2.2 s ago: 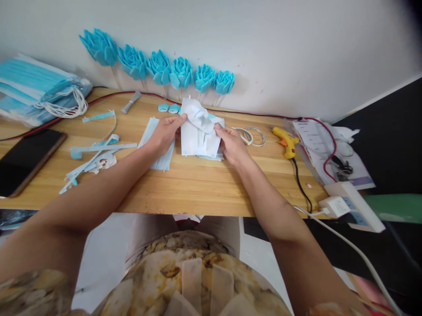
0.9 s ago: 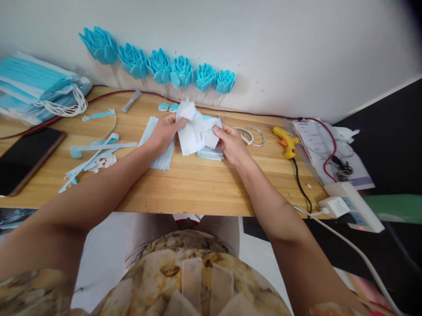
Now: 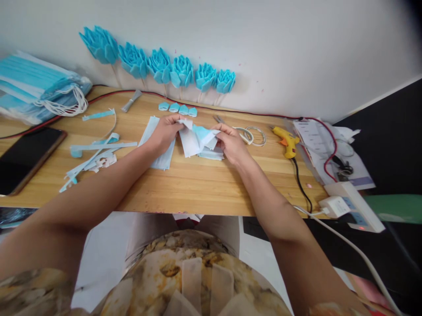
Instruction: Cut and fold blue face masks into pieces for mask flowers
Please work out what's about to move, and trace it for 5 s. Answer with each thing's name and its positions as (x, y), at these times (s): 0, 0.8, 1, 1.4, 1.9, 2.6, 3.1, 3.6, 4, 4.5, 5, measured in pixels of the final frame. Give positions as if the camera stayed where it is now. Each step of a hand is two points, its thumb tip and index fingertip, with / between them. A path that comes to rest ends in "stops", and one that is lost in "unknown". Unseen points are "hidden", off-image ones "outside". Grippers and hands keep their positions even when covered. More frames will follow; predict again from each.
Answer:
white and blue trimmed face mask: (198, 138) (197, 127) (198, 127) (198, 127) (198, 130) (199, 125) (199, 124) (198, 130) (199, 139) (199, 124) (199, 126)
left hand: (189, 124)/(187, 126) (189, 117)/(187, 123) (190, 115)/(187, 125) (189, 114)/(185, 127) (190, 122)/(189, 126) (190, 118)/(188, 124) (192, 122)/(189, 122) (190, 124)/(189, 125) (194, 126)/(189, 133) (191, 115)/(186, 125) (190, 123)/(188, 126)
right hand: (210, 131)/(212, 133) (212, 125)/(210, 132) (212, 124)/(210, 134) (213, 124)/(211, 135) (211, 131)/(209, 130) (213, 125)/(209, 130) (214, 122)/(209, 133) (209, 129)/(209, 131) (211, 133)/(211, 137) (214, 124)/(209, 133) (214, 122)/(210, 134)

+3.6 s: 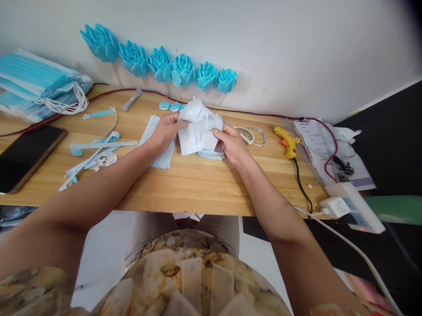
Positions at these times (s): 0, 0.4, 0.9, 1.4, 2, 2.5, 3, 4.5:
white and blue trimmed face mask: (199, 129) (200, 139) (200, 123) (200, 126) (200, 140) (199, 130) (200, 126) (200, 126)
left hand: (191, 123)/(190, 125) (195, 125)/(190, 132) (192, 114)/(187, 124) (191, 122)/(189, 125) (199, 129)/(191, 135) (194, 120)/(190, 124) (192, 112)/(187, 127) (194, 118)/(188, 126)
right hand: (210, 129)/(210, 131) (212, 133)/(212, 137) (215, 123)/(210, 133) (215, 122)/(211, 134) (210, 133)/(212, 138) (212, 125)/(209, 131) stops

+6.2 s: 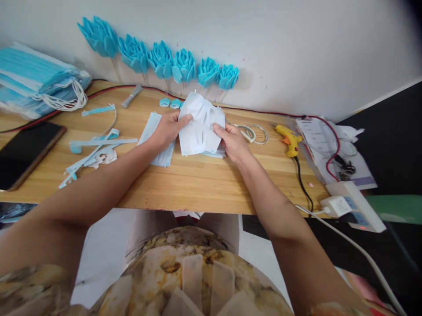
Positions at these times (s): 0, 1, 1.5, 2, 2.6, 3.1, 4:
white and blue trimmed face mask: (201, 125) (201, 139) (199, 135) (201, 122) (201, 119) (206, 122) (212, 116)
left hand: (193, 115)/(188, 124) (191, 124)/(193, 127) (192, 123)/(195, 120) (192, 107)/(185, 124) (186, 100)/(194, 110) unknown
right hand: (212, 124)/(210, 129) (211, 129)/(211, 131) (210, 126)/(208, 126) (217, 118)/(216, 133) (220, 115)/(211, 124) (218, 118)/(217, 131) (228, 113)/(223, 121)

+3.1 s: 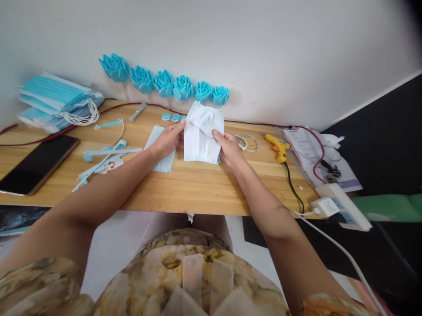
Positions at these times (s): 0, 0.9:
right hand: (212, 129)/(212, 140) (221, 125)/(217, 131)

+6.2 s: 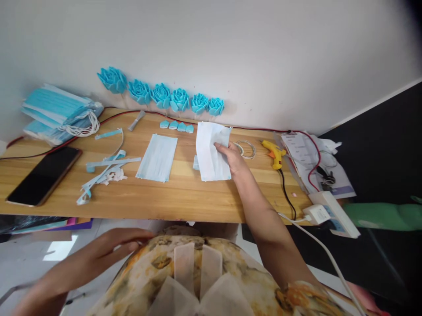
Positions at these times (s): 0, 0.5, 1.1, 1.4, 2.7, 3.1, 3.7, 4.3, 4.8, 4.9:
white and blue trimmed face mask: (213, 151) (206, 143) (199, 154) (204, 143) (193, 143) (192, 140) (197, 138) (194, 138) (202, 139) (204, 141)
right hand: (213, 144)/(213, 144) (208, 141)/(207, 138) (214, 134)/(210, 135) (226, 130)/(223, 132) (219, 134)/(223, 149) (215, 137)/(215, 151) (219, 135)/(218, 148) (221, 135)/(216, 150) (211, 140)/(209, 139) (210, 141)/(209, 138)

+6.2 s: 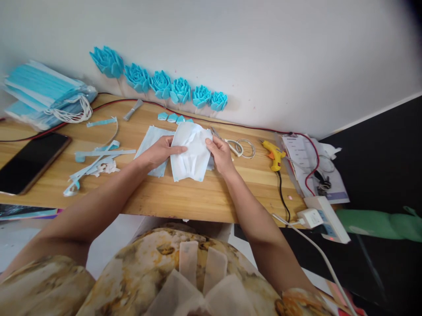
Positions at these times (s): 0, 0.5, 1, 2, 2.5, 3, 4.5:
white and blue trimmed face mask: (191, 152) (192, 152) (187, 144) (187, 147) (190, 148) (191, 151) (186, 138)
left hand: (189, 149)/(186, 147) (190, 143)/(184, 154) (182, 131)/(179, 143) (191, 144)/(188, 145) (190, 141)/(187, 148) (193, 142)/(189, 150) (176, 125)/(179, 137)
right hand: (205, 139)/(199, 141) (206, 138)/(210, 153) (204, 137)/(202, 151) (199, 141)/(204, 154) (194, 147)/(195, 148) (195, 145)/(195, 143) (199, 140)/(199, 150)

